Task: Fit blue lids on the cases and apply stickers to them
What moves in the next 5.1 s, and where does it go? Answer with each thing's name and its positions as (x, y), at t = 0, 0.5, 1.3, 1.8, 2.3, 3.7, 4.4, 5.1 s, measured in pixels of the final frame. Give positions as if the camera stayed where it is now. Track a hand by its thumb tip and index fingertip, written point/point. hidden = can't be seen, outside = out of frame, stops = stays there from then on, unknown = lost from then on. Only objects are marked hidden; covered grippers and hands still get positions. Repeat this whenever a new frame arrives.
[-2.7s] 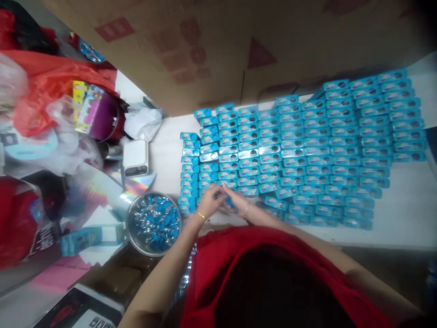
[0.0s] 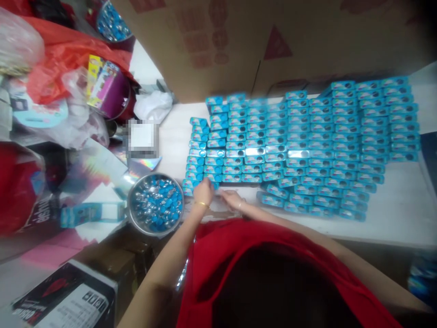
handful of blue lids: hidden hidden hidden hidden (157, 197) (260, 191) (262, 181) (260, 177)
left hand: (211, 185)/(211, 184) (215, 185)/(210, 187) (148, 227)/(155, 227) unknown
right hand: (218, 186)/(222, 198) (214, 189)/(221, 202) (166, 213)/(156, 200) (152, 197)/(151, 192) (148, 198)/(151, 196) (258, 183)/(255, 183) (261, 169)/(259, 175) (261, 165)/(260, 170)

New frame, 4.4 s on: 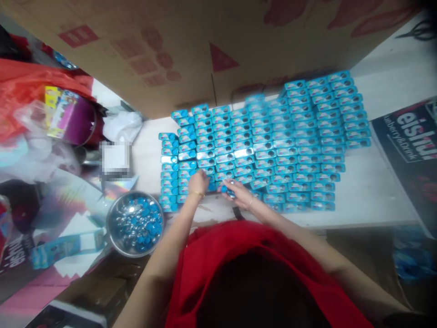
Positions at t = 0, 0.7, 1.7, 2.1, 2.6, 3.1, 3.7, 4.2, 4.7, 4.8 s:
handful of blue lids: (228, 191) (227, 187) (222, 177) (224, 174) (223, 170) (225, 168) (226, 166) (225, 162) (224, 156) (225, 155)
left hand: (208, 178)/(206, 177) (224, 186)/(223, 183) (222, 177)/(221, 176) (212, 162)/(206, 162) (223, 169)/(222, 169) (211, 153)/(204, 154) (221, 158)/(223, 159) (210, 144)/(203, 146) (218, 148)/(219, 148) (211, 138)/(211, 139)
right hand: (224, 181)/(227, 185) (224, 176)/(228, 179) (221, 179)/(219, 175) (217, 176)/(219, 173) (217, 175)/(220, 158) (221, 159)/(221, 158) (230, 146)/(222, 152) (230, 141)/(223, 147) (232, 136)/(225, 140) (234, 135)/(225, 140)

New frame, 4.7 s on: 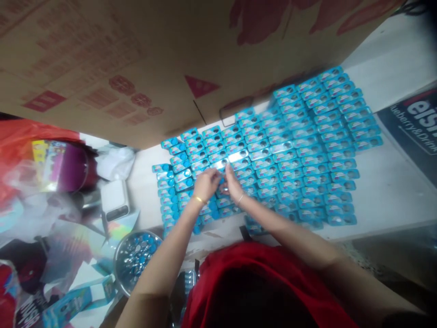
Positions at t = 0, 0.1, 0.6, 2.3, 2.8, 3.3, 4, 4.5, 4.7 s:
steel bowl of blue lids: (142, 263) (142, 263) (142, 263) hidden (159, 263) (151, 268) (162, 222) stops
handful of blue lids: hidden hidden hidden hidden (142, 261) (128, 281) (269, 203) (271, 179) (268, 171)
left hand: (216, 176)/(217, 176) (207, 166)/(207, 166) (205, 162)/(198, 163) unknown
right hand: (228, 165)/(222, 164) (230, 163)/(222, 164) (232, 160)/(225, 153) (147, 278)/(136, 257) (138, 266)/(139, 261) (117, 276)/(115, 281) (260, 183)/(258, 194) (273, 158)/(268, 170) (267, 151)/(261, 165)

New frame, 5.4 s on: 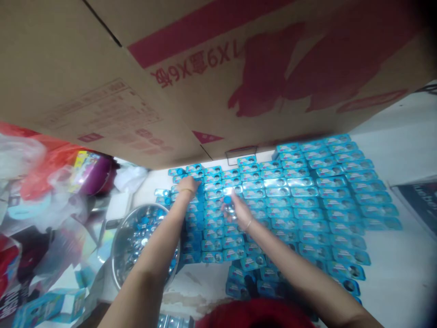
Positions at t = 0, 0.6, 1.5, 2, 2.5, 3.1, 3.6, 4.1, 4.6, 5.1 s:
handful of blue lids: (229, 207) (223, 203) (222, 191) (224, 190) (228, 188) (233, 190) (234, 193) (235, 192) (233, 193) (231, 199)
left hand: (201, 182)/(195, 184) (198, 174)/(195, 174) (216, 186)/(219, 186) (198, 166)/(194, 167) (220, 180)/(221, 177) (214, 172)/(217, 170) (219, 171)/(210, 170) (231, 184)/(230, 184) (218, 177)/(212, 180) (228, 192)/(227, 191)
right hand: (232, 189)/(223, 202) (216, 193)/(217, 193) (217, 180)/(219, 185) (221, 179)/(219, 182) (236, 171)/(221, 180) (232, 180)/(230, 182) (232, 184)/(229, 183) (233, 180)/(232, 182) (233, 181)/(232, 187) (231, 183)/(228, 189)

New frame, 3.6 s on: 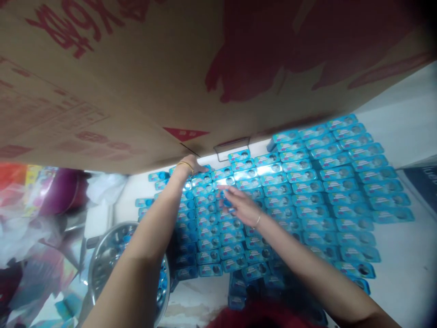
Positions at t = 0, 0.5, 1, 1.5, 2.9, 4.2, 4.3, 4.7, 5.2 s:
handful of blue lids: (227, 202) (228, 201) (226, 201) (224, 210) (233, 222) (232, 238) (231, 238) (227, 250) (231, 246)
left hand: (207, 171)/(197, 171) (223, 190)/(222, 190) (207, 179)/(200, 183) (219, 200)/(218, 198) (210, 197)/(206, 197) (212, 208)/(203, 211) (214, 210)/(206, 211) (226, 249)/(228, 241) (210, 220)/(207, 220)
right hand: (223, 192)/(220, 189) (224, 188)/(224, 188) (224, 188)/(224, 193) (222, 190)/(220, 196) (228, 211)/(224, 214) (224, 223)/(228, 229) (223, 222)/(228, 228) (223, 227)/(226, 239) (228, 230)/(229, 237)

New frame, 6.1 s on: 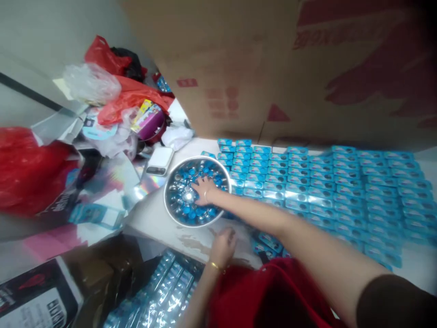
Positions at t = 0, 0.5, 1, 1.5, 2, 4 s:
handful of blue lids: hidden (196, 182) (207, 188) (276, 216) (292, 221) hidden
left hand: (236, 236)/(237, 237) (232, 238)/(233, 242) (210, 211)/(204, 209) (278, 232)/(269, 224) (261, 195)/(263, 193) (257, 198)/(253, 199)
right hand: (195, 202)/(192, 184) (195, 184)/(191, 180) (200, 178)/(205, 177) (281, 203)/(281, 202) (292, 208)/(290, 209) unknown

